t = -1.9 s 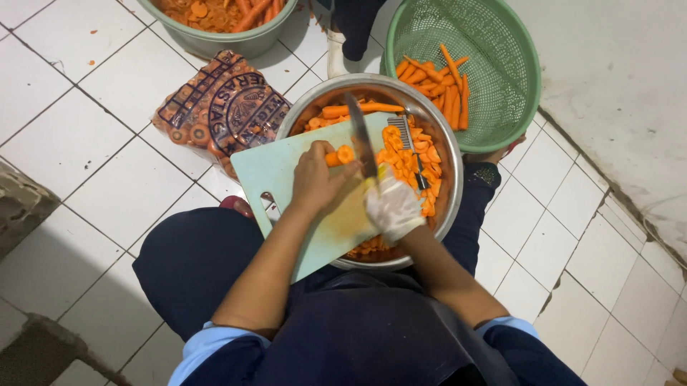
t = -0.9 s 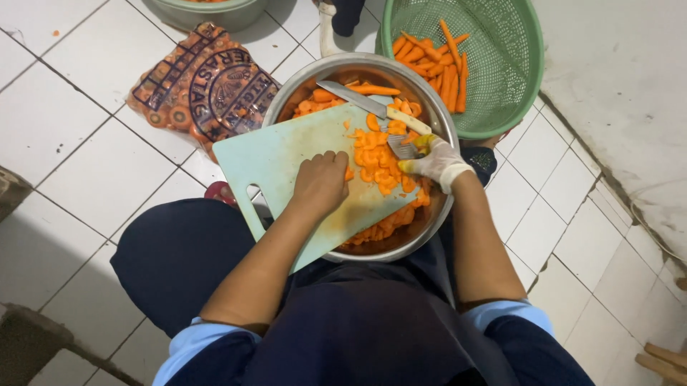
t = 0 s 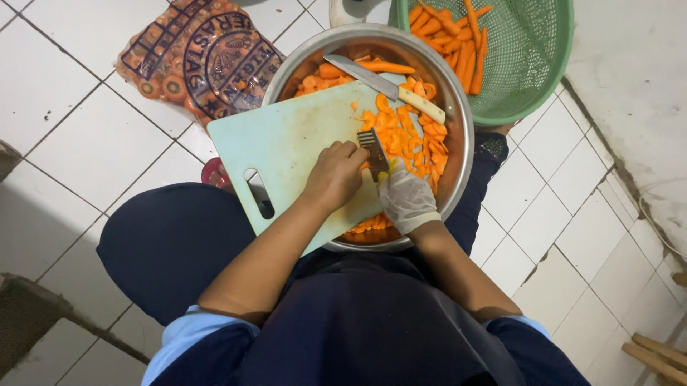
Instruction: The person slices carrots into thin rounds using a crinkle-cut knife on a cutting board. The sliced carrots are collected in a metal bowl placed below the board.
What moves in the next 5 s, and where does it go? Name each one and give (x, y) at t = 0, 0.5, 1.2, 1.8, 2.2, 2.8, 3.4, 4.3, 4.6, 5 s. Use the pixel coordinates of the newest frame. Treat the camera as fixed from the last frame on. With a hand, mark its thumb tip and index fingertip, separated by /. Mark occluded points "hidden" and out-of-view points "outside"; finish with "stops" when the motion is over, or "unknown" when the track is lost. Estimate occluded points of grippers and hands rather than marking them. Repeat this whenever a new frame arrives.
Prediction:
crinkle cutter with yellow handle: (375, 154) (360, 147) (367, 155) (369, 149) (364, 143) (372, 153) (371, 149) stops
right hand: (381, 174)/(393, 166) (369, 179)/(377, 165) (372, 176)/(383, 167) (376, 170)/(389, 166) (376, 176)/(385, 159) (379, 170)/(391, 167) (380, 171)/(386, 172) (372, 173)/(377, 165) (376, 178)/(382, 163) (377, 176)/(381, 160)

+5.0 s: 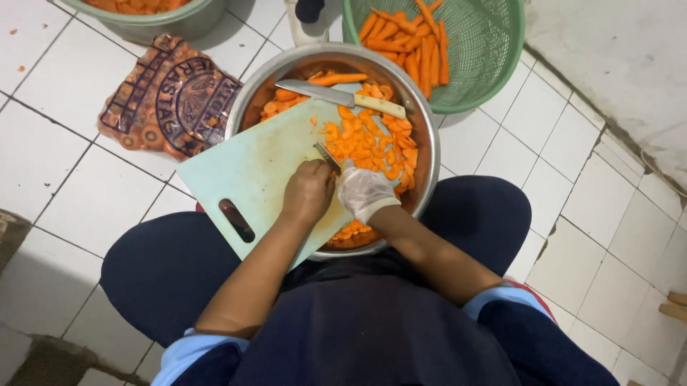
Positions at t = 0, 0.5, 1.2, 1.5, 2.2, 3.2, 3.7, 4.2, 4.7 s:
crinkle cutter with yellow handle: (328, 159) (325, 160) (328, 161) (321, 160) (325, 162) (350, 177) (350, 197) (361, 191) (371, 185)
left hand: (333, 178)/(330, 177) (332, 179)/(329, 179) (330, 180)/(325, 181) (328, 180)/(325, 181) (327, 178)/(324, 182) (327, 185)/(325, 185) (398, 135)/(402, 134) (393, 161)/(396, 143) (387, 159)/(397, 140)
right hand: (345, 183)/(349, 168) (339, 179)/(344, 165) (344, 182)/(349, 169) (332, 170)/(338, 163) (339, 178)/(345, 166) (361, 192)/(365, 183) (370, 208)/(367, 210) (379, 213)/(376, 210) (380, 195)/(381, 197)

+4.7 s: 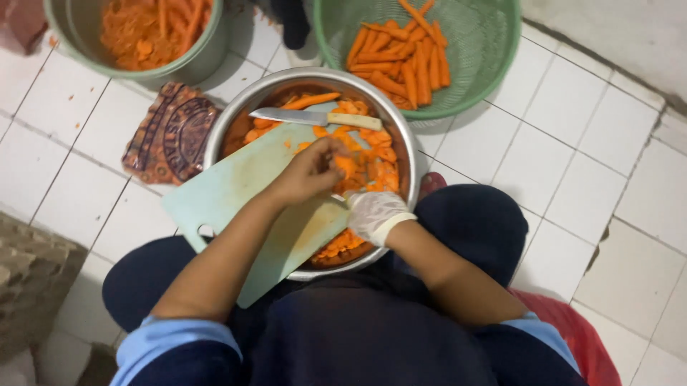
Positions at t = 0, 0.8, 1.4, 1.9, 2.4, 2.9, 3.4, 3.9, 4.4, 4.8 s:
crinkle cutter with yellow handle: (339, 199) (310, 191) (302, 187) (303, 189) (290, 186) (367, 148) (412, 121) (399, 116) (400, 110) (332, 154)
small carrot chunk: (341, 164) (295, 202) (292, 201) (294, 199) (295, 196) (296, 193) hidden hidden hidden hidden
long peeled carrot: (298, 104) (298, 104) (298, 104) (298, 104) (298, 104) (298, 104) (298, 104) (306, 97) (285, 93) (267, 213)
left hand: (340, 174)/(349, 153) (291, 199)/(289, 199) (290, 195)/(286, 200) (288, 195)/(284, 198) (284, 199)/(283, 203) (293, 205)/(284, 181) (333, 159)/(309, 133) (313, 105)/(303, 95) (288, 105)/(280, 86) (264, 248)/(266, 218)
right hand: (347, 209)/(353, 210) (322, 211)/(329, 195) (311, 203)/(324, 187) (311, 205)/(322, 190) (296, 201)/(313, 191) (372, 178)/(373, 165) (389, 142)/(413, 125) (390, 139)/(407, 126) (386, 130)/(404, 116) (343, 174)/(354, 160)

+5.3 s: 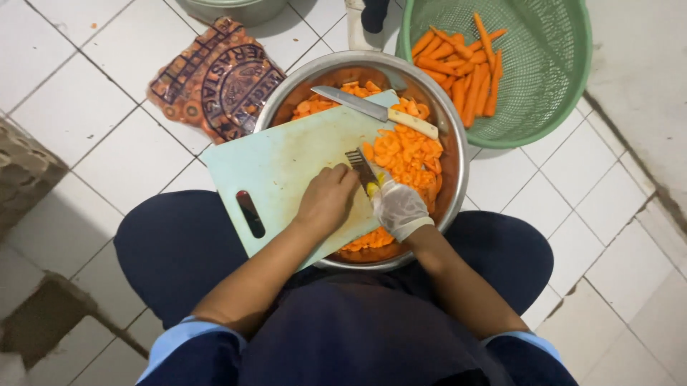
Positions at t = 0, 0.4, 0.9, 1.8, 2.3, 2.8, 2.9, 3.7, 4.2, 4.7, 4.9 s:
crinkle cutter with yellow handle: (362, 170) (358, 167) (417, 136) (396, 160) (363, 159) (358, 156) (360, 158) (360, 152) (359, 149) (359, 149) (367, 156)
left hand: (352, 193)/(352, 180) (347, 185)/(349, 178) (361, 194)/(357, 172) (356, 207)/(355, 179) (353, 181)/(355, 173) (351, 178)/(357, 172) (352, 179)/(357, 173) (356, 173)/(359, 170) stops
right hand: (372, 189)/(379, 170) (364, 182)/(375, 178) (413, 164)/(412, 160) (405, 181)/(416, 166) (371, 175)/(384, 165) (377, 176)/(388, 167) (380, 180)/(390, 164) (377, 185)/(386, 166) (377, 177)/(394, 160) (378, 184)/(382, 165) (379, 177)/(391, 160)

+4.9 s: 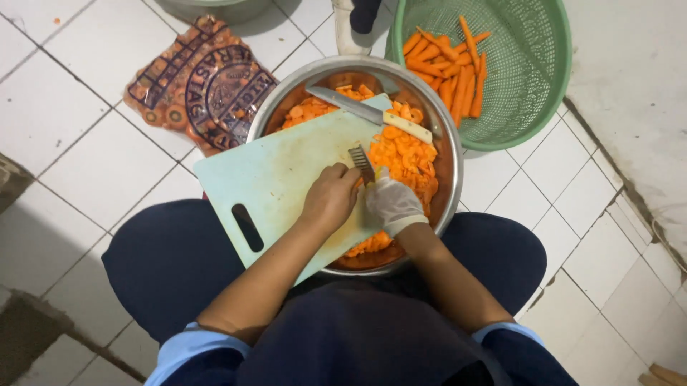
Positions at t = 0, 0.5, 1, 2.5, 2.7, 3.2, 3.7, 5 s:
right hand: (376, 187)/(386, 168) (372, 187)/(387, 171) (374, 190)/(382, 170) (370, 182)/(382, 192) (371, 185)/(381, 180) (372, 187)/(381, 181) (367, 190)/(378, 178) (368, 188)/(378, 175)

